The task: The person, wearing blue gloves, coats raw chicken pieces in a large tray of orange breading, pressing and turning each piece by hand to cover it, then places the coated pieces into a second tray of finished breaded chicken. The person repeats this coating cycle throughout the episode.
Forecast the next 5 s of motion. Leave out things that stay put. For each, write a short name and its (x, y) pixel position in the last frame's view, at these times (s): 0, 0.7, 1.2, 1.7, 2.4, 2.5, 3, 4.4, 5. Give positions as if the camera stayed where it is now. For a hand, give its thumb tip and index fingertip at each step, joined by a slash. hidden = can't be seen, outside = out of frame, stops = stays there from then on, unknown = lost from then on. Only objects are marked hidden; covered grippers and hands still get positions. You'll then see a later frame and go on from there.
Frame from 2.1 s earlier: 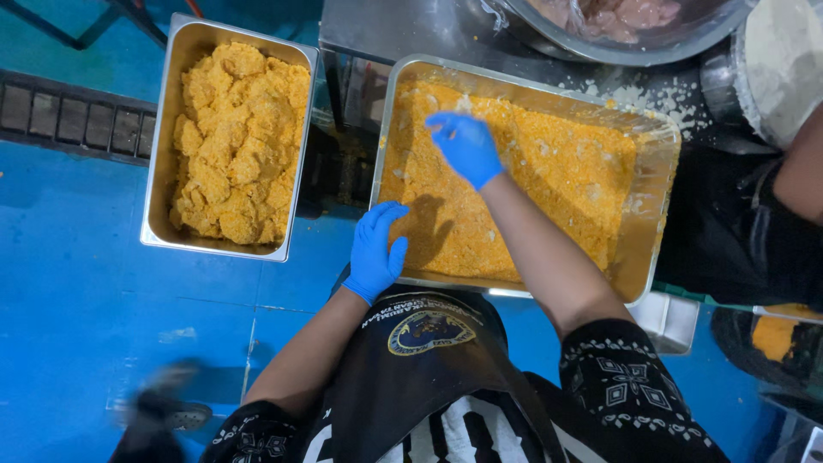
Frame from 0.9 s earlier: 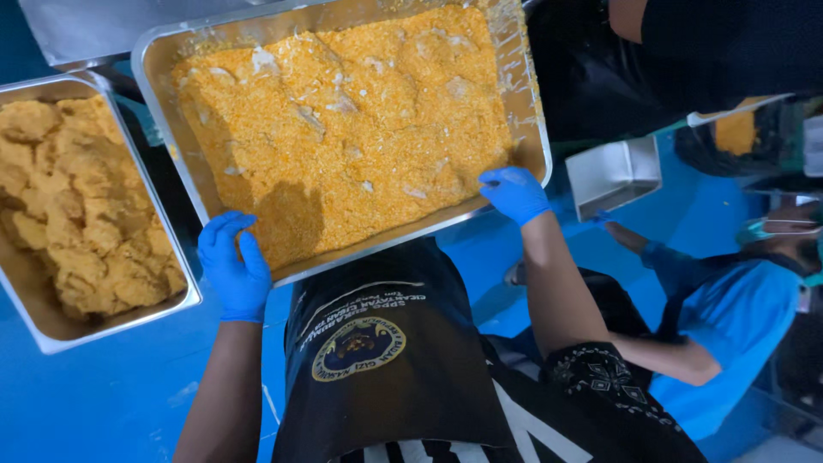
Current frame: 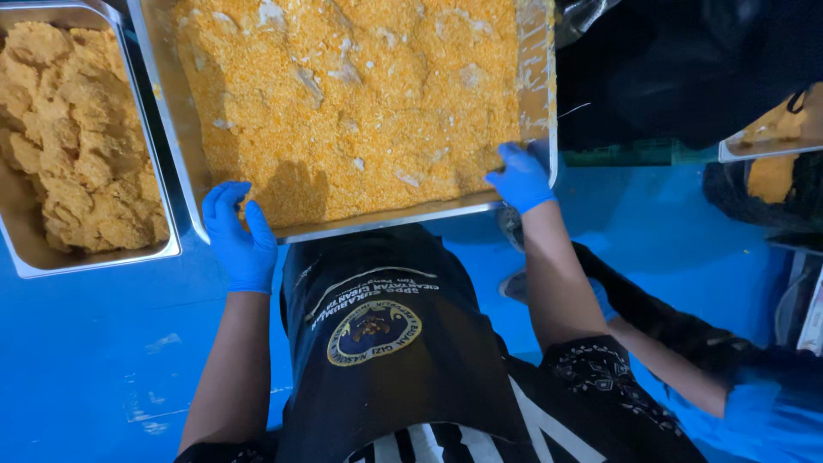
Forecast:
breaded chicken piece: hidden hidden hidden hidden (284, 142) hidden hidden (310, 185) hidden
left hand: (254, 202)/(246, 187) (242, 201)/(239, 187) (242, 232)/(247, 219) (232, 212)/(243, 199) (248, 211)/(254, 193) (270, 222)/(270, 200) (303, 227)/(292, 204) (300, 225)/(289, 204) (305, 234)/(290, 212)
right hand: (486, 171)/(501, 138) (451, 180)/(461, 156) (284, 216)/(266, 174) (283, 184)/(285, 169) (291, 141)/(299, 120) (283, 157)/(279, 105) (274, 141)/(270, 82) (313, 184)/(313, 162) (286, 161)/(283, 107)

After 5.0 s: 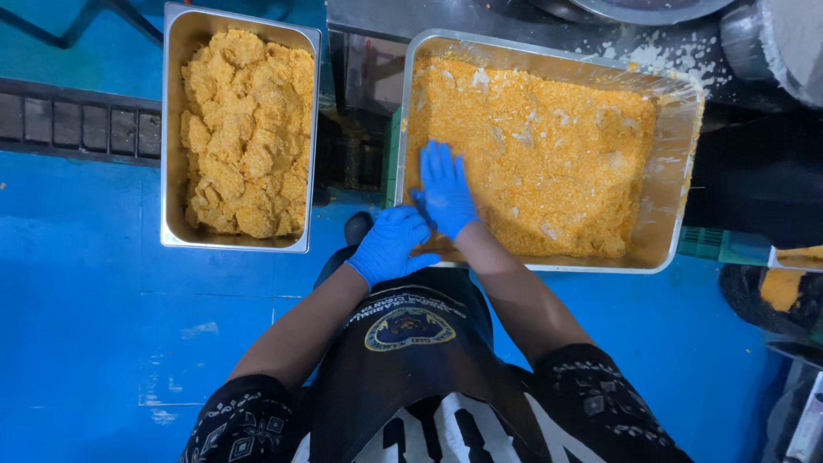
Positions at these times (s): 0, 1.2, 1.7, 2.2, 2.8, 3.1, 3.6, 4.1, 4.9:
breaded chicken piece: hidden (450, 167) (432, 203) (440, 186) (451, 165) (476, 150) (426, 139) hidden hidden
left hand: (436, 260)/(425, 237) (442, 268)/(425, 245) (439, 270)/(421, 248) (438, 271)/(419, 251) (444, 273)/(438, 240) (446, 272)/(440, 239) (459, 258)/(462, 226) (453, 265)/(459, 233) (423, 276)/(418, 252)
right hand: (412, 189)/(427, 144) (463, 168)/(463, 148) (443, 201)/(437, 192) (411, 189)/(430, 139) (448, 177)/(448, 152) (488, 152)/(500, 145) (438, 143)/(460, 151) (401, 177)/(406, 174) (511, 193)/(498, 202)

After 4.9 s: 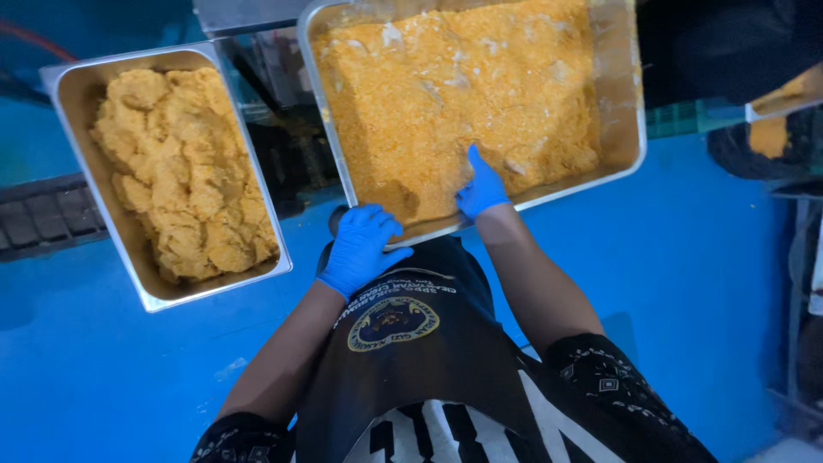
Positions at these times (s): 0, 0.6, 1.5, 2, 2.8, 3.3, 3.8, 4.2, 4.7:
breaded chicken piece: (471, 157) (463, 146) hidden hidden (416, 146) (421, 135) (428, 145) (434, 152) (476, 122)
left hand: (410, 254)/(397, 233) (413, 251)/(403, 230) (415, 251)/(402, 230) (415, 251)/(402, 229) (419, 250)/(402, 235) (418, 251)/(402, 235) (416, 247)/(401, 232) (420, 247)/(404, 230) (431, 243)/(419, 220)
right hand: (471, 140)/(462, 153) (452, 151)/(466, 134) (388, 189)/(391, 135) (395, 183)/(382, 139) (433, 161)/(440, 133) (423, 149)/(425, 135) (374, 171)/(372, 115) (414, 137)/(428, 131) (478, 111)/(481, 101)

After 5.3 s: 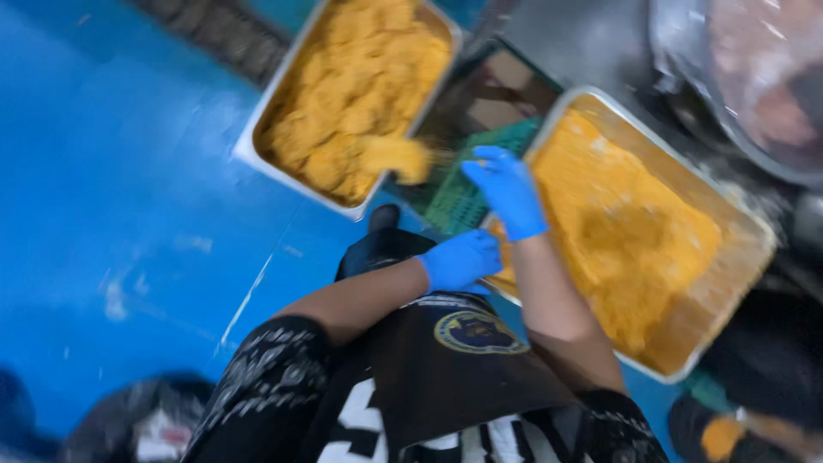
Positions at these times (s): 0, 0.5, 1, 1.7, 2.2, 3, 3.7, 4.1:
breaded chicken piece: hidden (568, 271) (541, 240) (491, 256) (507, 242) (537, 215) (517, 195) hidden
left hand: (486, 287)/(491, 271) (465, 296)/(472, 274) (462, 296)/(468, 271) (466, 297)/(464, 275) (463, 297)/(471, 277) (473, 300)/(475, 275) (491, 279)/(494, 274) (479, 281)/(488, 276)
right hand: (468, 168)/(471, 155) (576, 260)/(558, 250) (577, 230)/(562, 214) (491, 273)/(496, 247) (475, 223)/(525, 193) (534, 213)/(542, 206) (524, 203)/(531, 184) (548, 223)/(550, 213)

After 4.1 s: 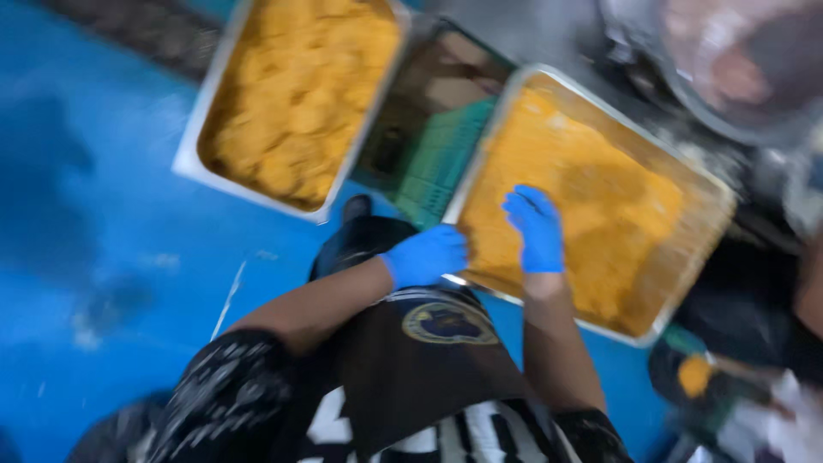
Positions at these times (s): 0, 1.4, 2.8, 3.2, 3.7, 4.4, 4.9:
breaded chicken piece: hidden (500, 197) hidden (487, 216) (486, 214) (472, 198) hidden
left hand: (453, 269)/(461, 263) (441, 285)/(439, 264) (429, 284)/(432, 264) (432, 285)/(432, 265) stops
right hand: (516, 202)/(518, 191) (492, 223)/(518, 199) (458, 198)/(498, 163) (501, 221)/(517, 211) (501, 183)/(501, 181) (457, 244)/(476, 219) (460, 192)/(504, 164)

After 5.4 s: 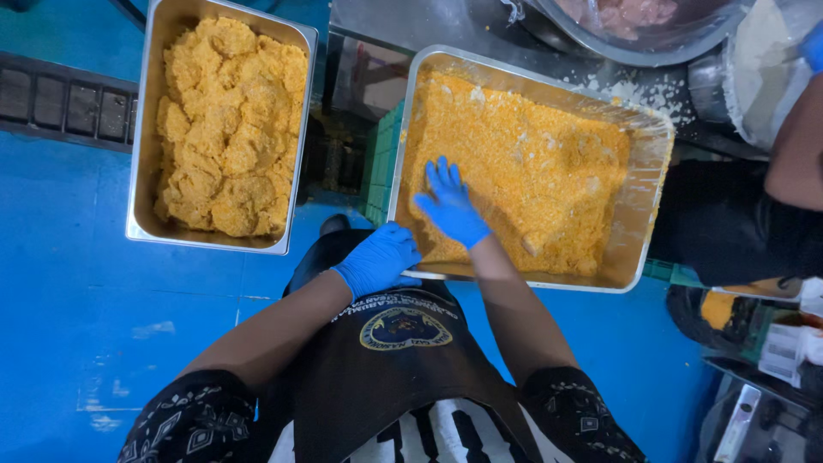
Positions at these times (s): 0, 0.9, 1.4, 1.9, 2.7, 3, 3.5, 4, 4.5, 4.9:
breaded chicken piece: hidden (495, 191) (411, 155) hidden hidden hidden hidden hidden hidden hidden
breaded chicken piece: hidden hidden hidden hidden (516, 162) (505, 185) (421, 193) (436, 200) (450, 207) (462, 213)
left hand: (412, 283)/(407, 262) (414, 266)/(417, 261) (437, 257)/(438, 250) (428, 262)/(432, 254) (403, 270)/(408, 262) (409, 273)/(407, 264) (413, 285)/(402, 265) (408, 282)/(407, 264) (403, 274)/(405, 266) (410, 284)/(402, 266)
right hand: (412, 199)/(431, 163) (500, 184)/(510, 184) (417, 151)/(407, 140) (452, 169)/(450, 167) (515, 138)/(492, 125) (489, 196)/(503, 163) (423, 250)/(447, 213) (421, 197)/(439, 162) (398, 195)/(430, 147) (470, 179)/(484, 166)

